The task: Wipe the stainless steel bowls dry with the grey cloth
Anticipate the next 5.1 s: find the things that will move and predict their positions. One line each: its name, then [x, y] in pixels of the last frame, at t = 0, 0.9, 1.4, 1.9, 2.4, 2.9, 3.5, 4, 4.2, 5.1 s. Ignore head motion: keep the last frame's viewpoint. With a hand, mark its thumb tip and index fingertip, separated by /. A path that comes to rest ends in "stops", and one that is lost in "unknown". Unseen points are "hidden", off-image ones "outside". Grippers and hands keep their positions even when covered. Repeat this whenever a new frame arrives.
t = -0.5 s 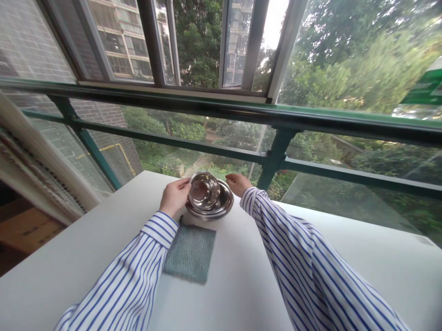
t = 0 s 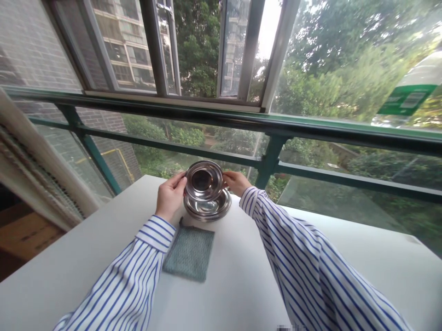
small stainless steel bowl: [204, 180] [234, 195] [255, 212] [273, 237] [280, 249] [280, 261] [280, 262] [282, 260] [281, 258] [283, 253]
left hand: [187, 179]/[187, 173] [215, 196]/[211, 181] [231, 209]/[226, 194] [247, 232]/[247, 225] [256, 243]/[257, 234] [254, 251]/[251, 242] [256, 253]/[255, 241] [257, 254]/[254, 242] [256, 254]/[249, 238] [261, 261]/[254, 237]
right hand: [221, 177]/[218, 178] [251, 186]/[248, 184] [273, 203]/[269, 200] [289, 229]/[284, 225] [299, 245]/[290, 240] [302, 259]/[293, 254] [303, 259]/[290, 251] [305, 260]/[293, 251] [305, 259]/[294, 251] [306, 260]/[298, 250]

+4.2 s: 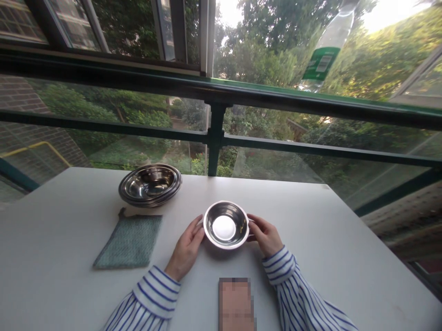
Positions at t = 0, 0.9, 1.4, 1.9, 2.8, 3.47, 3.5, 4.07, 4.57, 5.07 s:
grey cloth: [131, 241] [131, 241] [131, 241] [131, 241] [131, 241] [133, 243] [132, 243] [112, 261] [139, 267] [169, 264]
left hand: [205, 227]/[203, 215] [210, 232]/[207, 213] [206, 232]/[205, 218] [192, 249]/[196, 244] [113, 273]/[124, 253] [111, 264]/[126, 255] [111, 264]/[125, 255] [85, 251]/[96, 242] [138, 257]/[137, 237] [157, 249]/[169, 233]
right hand: [248, 221]/[244, 216] [250, 221]/[247, 215] [256, 222]/[254, 215] [254, 226]/[250, 217] [176, 265]/[169, 258] [159, 264]/[159, 259] [159, 263]/[159, 259] [151, 230]/[154, 232] [152, 228]/[163, 231] [178, 234]/[179, 229]

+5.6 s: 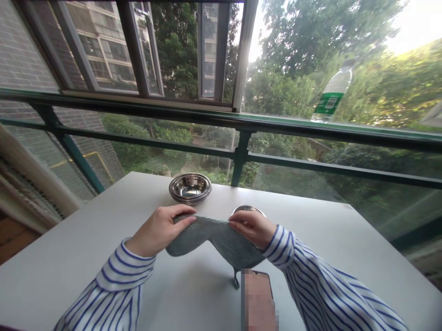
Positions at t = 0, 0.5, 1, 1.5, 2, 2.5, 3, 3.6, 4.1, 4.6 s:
grey cloth: [215, 237] [214, 226] [218, 227] [230, 240] [224, 243] [222, 231] [224, 235] [243, 213] [247, 220] [273, 225]
left hand: [196, 218]/[198, 214] [202, 195]/[199, 191] [207, 194]/[207, 185] [198, 219]/[204, 213] [208, 223]/[192, 202] [212, 224]/[208, 211] [213, 223]/[214, 226] [243, 235]/[246, 223] [236, 216]/[237, 207] [241, 209]/[247, 211]
right hand: [230, 225]/[227, 227] [236, 224]/[230, 219] [230, 219]/[228, 221] [236, 217]/[235, 219] [237, 211]/[232, 212] [236, 224]/[235, 205] [241, 223]/[238, 222] [255, 215]/[242, 209] [251, 233]/[246, 212] [281, 225]/[271, 212]

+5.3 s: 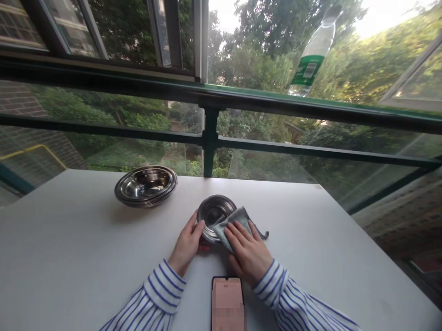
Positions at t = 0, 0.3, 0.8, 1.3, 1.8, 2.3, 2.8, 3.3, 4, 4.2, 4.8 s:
grey cloth: [235, 226] [234, 230] [232, 230] [229, 233] [224, 235] [213, 239] [211, 239] [212, 240] [223, 240] [220, 242] [221, 242]
right hand: [228, 255]/[222, 231] [227, 257]/[219, 237] [221, 252]/[212, 237] [218, 252]/[209, 237] [212, 250]/[206, 234] [203, 246]/[200, 228] [200, 244]/[199, 227] [202, 244]/[201, 228] [211, 250]/[206, 236] stops

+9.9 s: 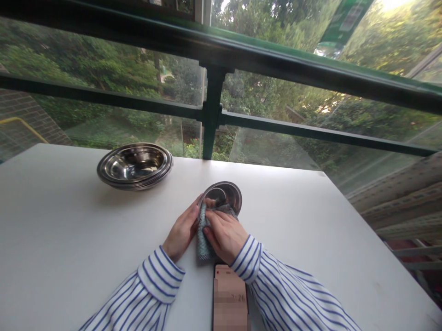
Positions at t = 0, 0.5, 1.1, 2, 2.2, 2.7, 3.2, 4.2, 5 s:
grey cloth: [212, 226] [219, 228] [212, 228] [214, 229] [216, 229] [217, 230] [220, 230] [218, 228] [224, 227]
right hand: [205, 230]/[202, 215] [209, 233]/[204, 221] [203, 231]/[200, 212] [206, 232]/[202, 216] [208, 233]/[203, 218] [208, 234]/[204, 221] [211, 235]/[207, 223] [210, 229]/[206, 216] [215, 232]/[211, 221]

